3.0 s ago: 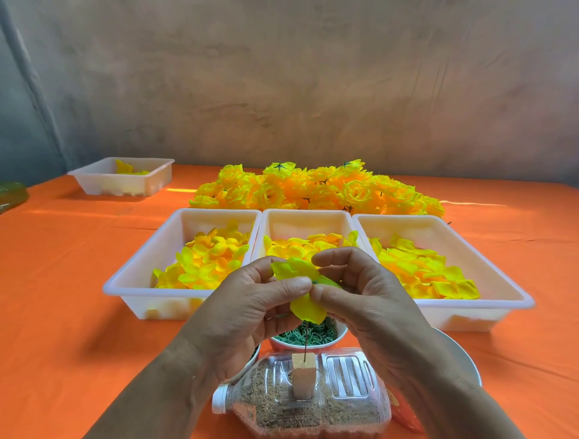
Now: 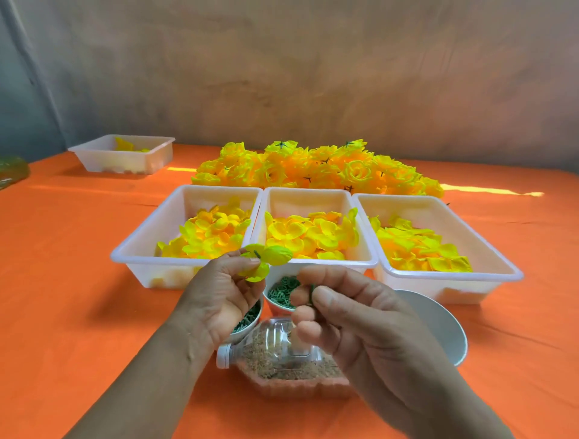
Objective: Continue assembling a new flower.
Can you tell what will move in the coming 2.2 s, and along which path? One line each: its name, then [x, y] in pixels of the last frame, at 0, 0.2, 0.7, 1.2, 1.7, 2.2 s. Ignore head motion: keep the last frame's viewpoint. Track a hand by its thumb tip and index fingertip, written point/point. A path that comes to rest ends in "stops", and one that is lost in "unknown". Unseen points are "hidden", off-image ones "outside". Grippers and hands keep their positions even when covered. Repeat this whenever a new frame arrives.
yellow fabric petal piece: [265, 259] [273, 253] [277, 264] stops
small green plastic peg: [311, 294] [342, 280] [341, 283] [331, 277] [322, 264] [317, 265]
left hand: [260, 265]/[261, 256] [271, 259]/[272, 248] [275, 270]/[270, 260] [274, 273]/[271, 261] [270, 272]/[271, 259] [275, 272]/[275, 259]
right hand: [303, 300]/[297, 286] [349, 279]/[339, 265] [347, 291]/[344, 271] [330, 288]/[332, 254] [316, 272]/[326, 240] [313, 272]/[323, 241]

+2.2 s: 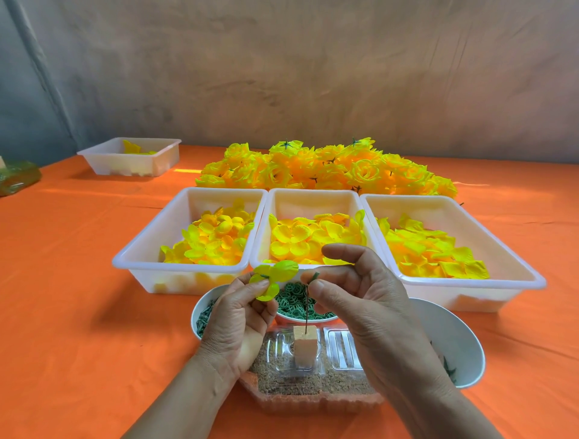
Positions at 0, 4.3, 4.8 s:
small green plastic peg: [314, 278] [310, 275] [307, 297]
right hand: [310, 286]/[320, 252] [312, 284]/[305, 253] [310, 304]/[301, 274]

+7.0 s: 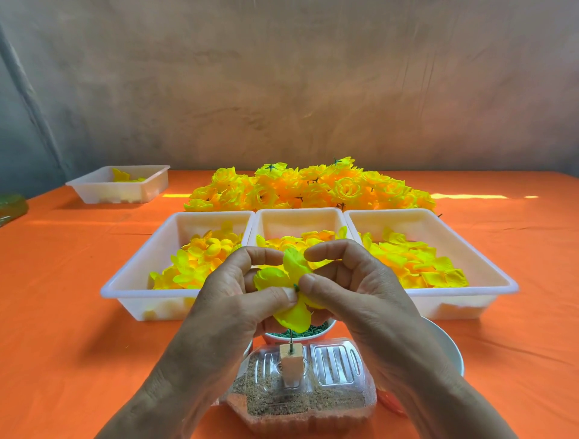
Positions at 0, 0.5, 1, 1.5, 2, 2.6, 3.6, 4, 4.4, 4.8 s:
yellow fabric petal piece: [293, 289] [293, 303] [294, 321] [291, 313] [288, 302] [286, 303] [283, 306] [285, 306] [287, 308] [289, 330]
left hand: [295, 298]/[291, 260] [294, 312]/[291, 276] [300, 330]/[294, 297] [295, 317]/[292, 286] [288, 303]/[287, 276] [287, 305]/[286, 279] [283, 316]/[288, 288] [290, 330]/[290, 287] [291, 326]/[289, 290] [288, 339]/[288, 311]
right hand: [299, 282]/[301, 263] [297, 297]/[297, 273] [294, 314]/[295, 297] [296, 307]/[294, 289] [286, 293]/[291, 281] [288, 293]/[291, 283] [286, 294]/[288, 282] [281, 297]/[288, 284] [289, 300]/[290, 287] [293, 323]/[290, 312]

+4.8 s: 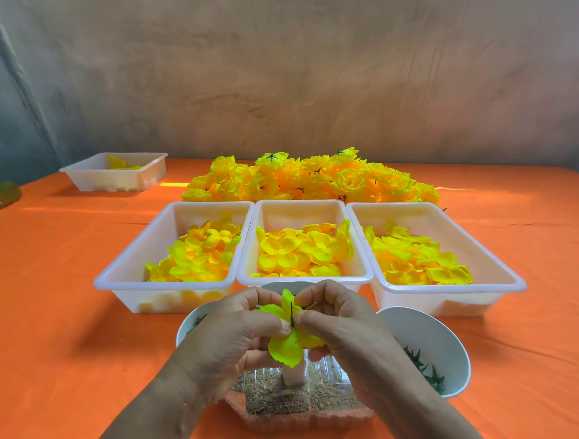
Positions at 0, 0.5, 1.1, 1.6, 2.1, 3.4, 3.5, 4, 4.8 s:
yellow fabric petal piece: [290, 329] [292, 344] [293, 346] [296, 344] [296, 343] hidden hidden hidden [298, 333]
left hand: [290, 338]/[289, 307] [288, 338]/[282, 316] [333, 360]/[327, 330] [317, 351]/[311, 345] [314, 345]/[303, 343] unknown
right hand: [296, 322]/[292, 310] [297, 326]/[301, 321] [331, 301]/[321, 304] [331, 294]/[327, 302] [308, 299]/[315, 305] unknown

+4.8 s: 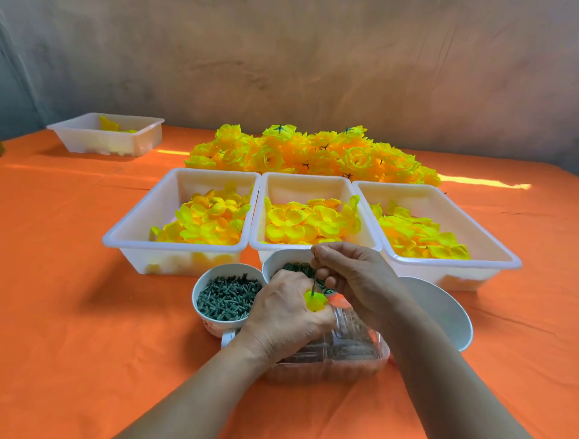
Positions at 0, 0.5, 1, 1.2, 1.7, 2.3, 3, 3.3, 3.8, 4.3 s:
green plastic ring cage: [316, 262] [319, 260] [316, 263] [316, 266] [314, 267] [316, 266] [318, 267] [316, 266] [315, 280] [311, 294]
left hand: [331, 302]/[315, 301] [327, 311]/[307, 318] [330, 311]/[315, 317] [331, 311]/[318, 314] [331, 311]/[315, 311] [332, 312]/[313, 313] [330, 311]/[313, 314] [330, 312]/[313, 313] [323, 307]/[312, 311] [328, 317]/[305, 319]
right hand: [313, 251]/[310, 255] [327, 257]/[312, 253] [322, 273]/[312, 255] [322, 277]/[307, 260] [318, 277]/[305, 260] [319, 276]/[304, 257] [322, 274]/[308, 257] [318, 273]/[305, 256] [308, 290]/[305, 273] [312, 303]/[307, 284]

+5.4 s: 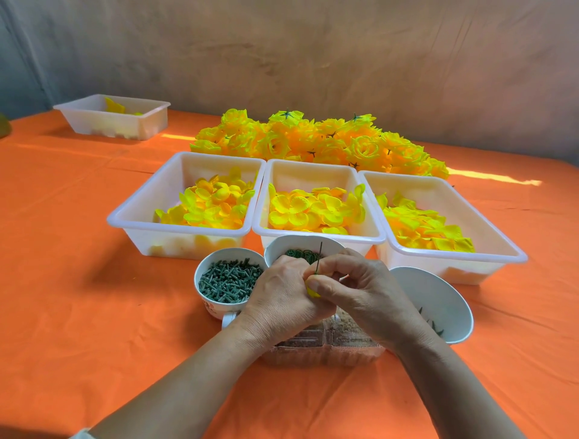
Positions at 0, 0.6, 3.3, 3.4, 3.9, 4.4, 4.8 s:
left hand: [333, 290]/[317, 287] [330, 290]/[312, 288] [313, 279]/[333, 293] [311, 280]/[331, 296] [289, 272]/[321, 256] [294, 291]/[308, 278] [297, 292]/[315, 282]
right hand: [307, 282]/[305, 277] [329, 217]/[318, 218] [307, 244]/[309, 226] [306, 244]/[309, 227] [312, 246]/[309, 226] stops

